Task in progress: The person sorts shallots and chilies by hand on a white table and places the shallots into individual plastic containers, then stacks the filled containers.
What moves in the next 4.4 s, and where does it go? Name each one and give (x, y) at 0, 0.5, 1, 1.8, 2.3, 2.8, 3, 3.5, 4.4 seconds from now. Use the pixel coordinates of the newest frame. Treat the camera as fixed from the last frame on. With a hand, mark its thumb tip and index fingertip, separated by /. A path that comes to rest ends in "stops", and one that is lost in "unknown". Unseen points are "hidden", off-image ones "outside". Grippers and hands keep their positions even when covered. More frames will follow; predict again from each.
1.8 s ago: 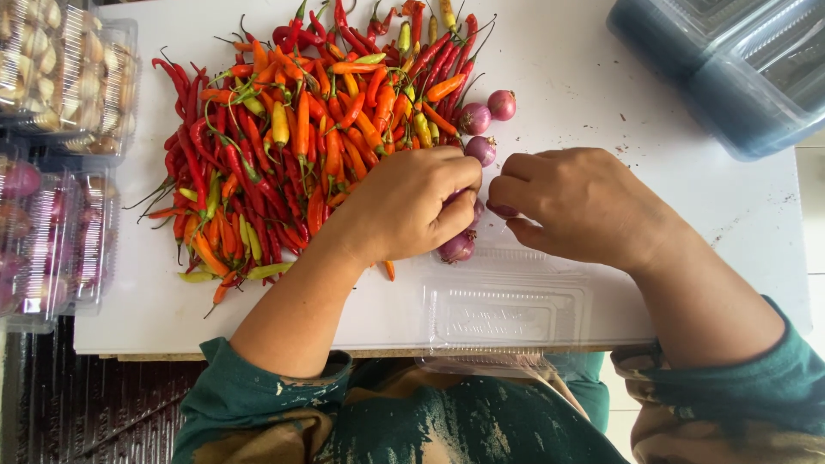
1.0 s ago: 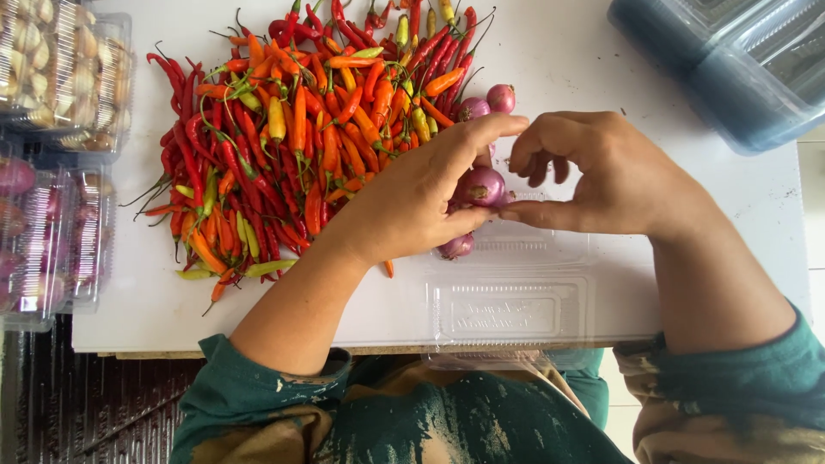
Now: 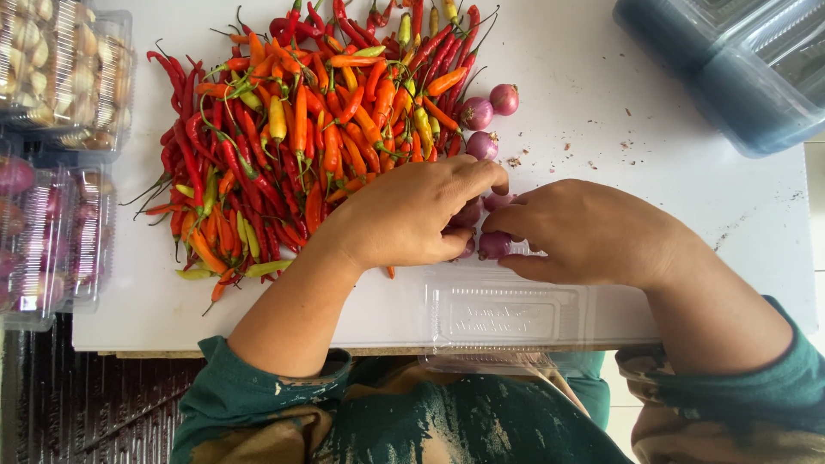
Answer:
reddish pink shallot: (504, 99) (504, 99) (501, 101) (545, 186) (540, 207) stops
light purple shallot: (482, 146) (482, 146) (482, 146) (482, 146) (482, 146) (482, 146) (484, 150) (525, 143) (525, 244)
left hand: (462, 237)/(495, 198) (470, 239)/(501, 177) (476, 158)/(466, 156) (486, 187)/(479, 177) (485, 201)/(475, 194) (468, 156)/(473, 154) (466, 150)/(471, 150) (476, 172)/(475, 169) (476, 197)/(462, 196)
right hand: (501, 262)/(496, 255) (505, 221)/(504, 220) (523, 127)/(491, 85) (545, 200)/(535, 183) (536, 211)/(539, 200) (528, 139)/(520, 132) (497, 154)/(477, 127) (517, 149)/(503, 133) (520, 247)/(517, 237)

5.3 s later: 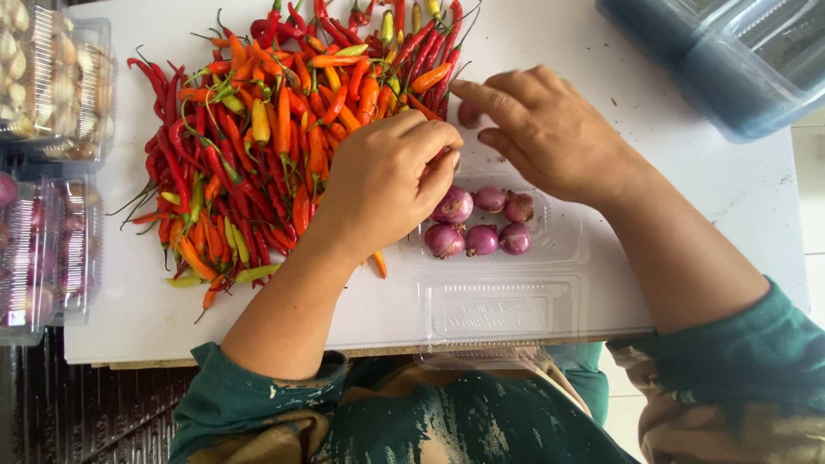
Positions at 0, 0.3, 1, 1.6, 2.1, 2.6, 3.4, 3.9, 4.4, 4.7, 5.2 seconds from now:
round purple shallot: (481, 240) (481, 240) (481, 240) (481, 240) (488, 245) (509, 252) stops
pinkish purple shallot: (470, 113) (515, 128) (556, 215) hidden hidden hidden hidden (555, 213) (576, 201) (589, 193) (613, 180)
small purple shallot: (490, 198) (490, 198) (490, 198) (490, 198) (490, 198) (490, 198) (488, 227) (488, 228) (488, 228) (497, 221) (498, 222)
large purple shallot: (452, 204) (451, 201) (464, 206) (459, 205) (463, 209) (463, 210) (461, 208) (462, 210) (466, 208) stops
left hand: (450, 151)/(453, 153) (460, 220)/(459, 190) (448, 215)/(452, 211) (437, 215)/(447, 211) (437, 220)/(461, 205) (441, 217)/(469, 202) (434, 222)/(452, 203) (437, 223)/(457, 208) (441, 217)/(462, 211) (435, 220)/(451, 208) (457, 255)/(472, 209)
right hand: (479, 131)/(456, 89) (508, 141)/(490, 121) (557, 219)/(551, 220) (523, 256)/(522, 246) (488, 265)/(510, 236) (517, 211)/(507, 203) (479, 239)/(507, 214) (550, 211)/(536, 206) (515, 227)/(505, 217) (492, 226)/(524, 229) (530, 237)/(520, 194)

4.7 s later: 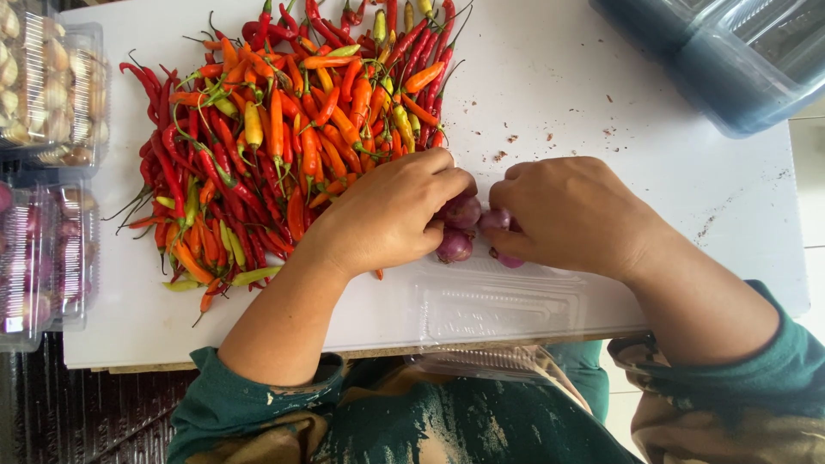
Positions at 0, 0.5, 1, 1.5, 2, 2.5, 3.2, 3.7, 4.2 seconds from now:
clear plastic clamshell container for shallots: (503, 275) (503, 275) (503, 275) (503, 275) (513, 272) (550, 224) (588, 190) (573, 182) (556, 191)
pinkish purple shallot: (587, 192) (611, 178) stops
large purple shallot: (462, 211) (466, 212) (467, 211) (464, 211) (517, 148) stops
left hand: (433, 220)/(449, 208) (455, 256)/(470, 209) (471, 261)/(459, 213) (478, 269)/(460, 209) (492, 313)/(480, 298) (484, 302)/(465, 255) (483, 203)/(505, 180) (512, 209)/(496, 141) (520, 249)/(497, 122)
right hand: (490, 225)/(522, 228) (528, 236)/(518, 193) (514, 264)/(511, 213) (528, 222)/(530, 180) (529, 188)/(533, 183) (579, 135)/(571, 132) (566, 126)/(574, 143) (587, 134)/(588, 148) (591, 143)/(603, 165)

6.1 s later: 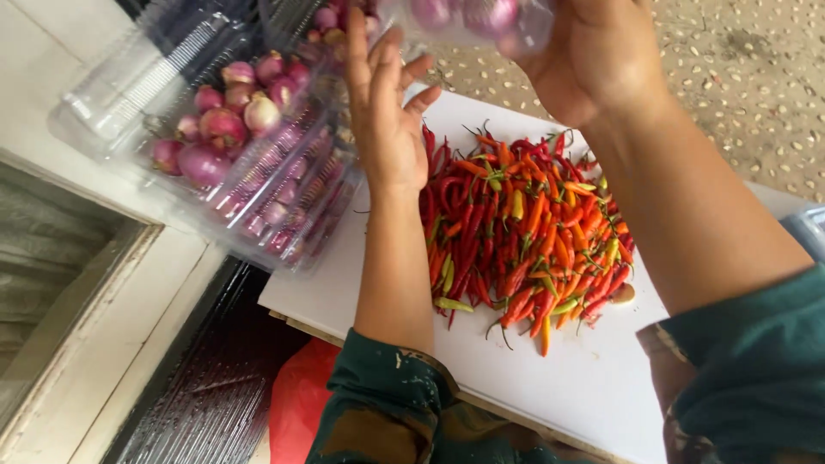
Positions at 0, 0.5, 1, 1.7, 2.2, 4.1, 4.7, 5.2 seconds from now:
clear plastic clamshell container for shallots: (470, 18) (386, 21) (326, 24) (328, 40) (328, 40) (328, 40) (328, 40) (467, 32)
left hand: (389, 55)/(355, 11) (399, 61)/(374, 27) (394, 66)/(369, 39) (413, 70)/(397, 41) (415, 74)/(388, 39) outside outside (517, 133)/(510, 69)

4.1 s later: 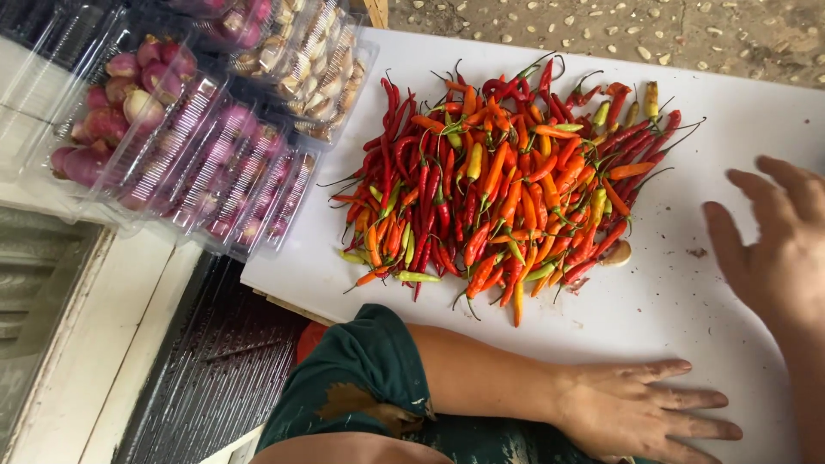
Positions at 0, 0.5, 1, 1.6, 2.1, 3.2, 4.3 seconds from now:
clear plastic clamshell container for shallots: (239, 19) (239, 19) outside (408, 127) (408, 139) (387, 125) (408, 134)
clear plastic container of garlic cloves: (286, 45) (286, 45) (286, 45) (286, 45) (314, 59) (287, 48) hidden
left hand: (622, 449)/(707, 462) (644, 450)/(700, 462) (435, 79)/(398, 2) (393, 106)/(372, 60) (397, 108)/(391, 82) (405, 118)/(396, 91) (414, 116)/(402, 91)
right hand: (715, 201)/(738, 172) (674, 210)/(702, 170) (470, 46)/(457, 10) (390, 61)/(403, 70) (408, 48)/(418, 53) (348, 9)/(370, 13) outside

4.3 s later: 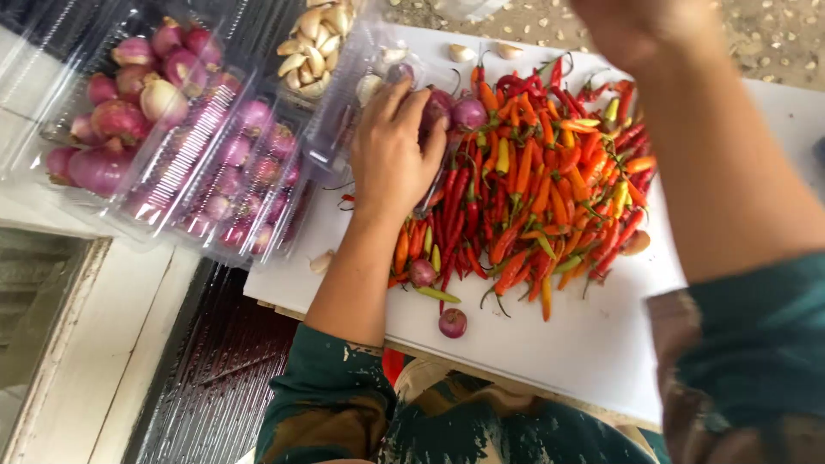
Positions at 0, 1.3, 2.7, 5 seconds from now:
clear plastic clamshell container for shallots: (432, 135) (417, 138) (416, 147) (618, 133)
clear plastic container of garlic cloves: hidden (650, 287) (812, 244) (812, 244)
left hand: (442, 116)/(427, 90) (419, 112)/(421, 87) (390, 114)/(394, 104) (565, 184)/(586, 140)
right hand: outside (675, 166)/(678, 141) (618, 190)/(612, 164) unknown

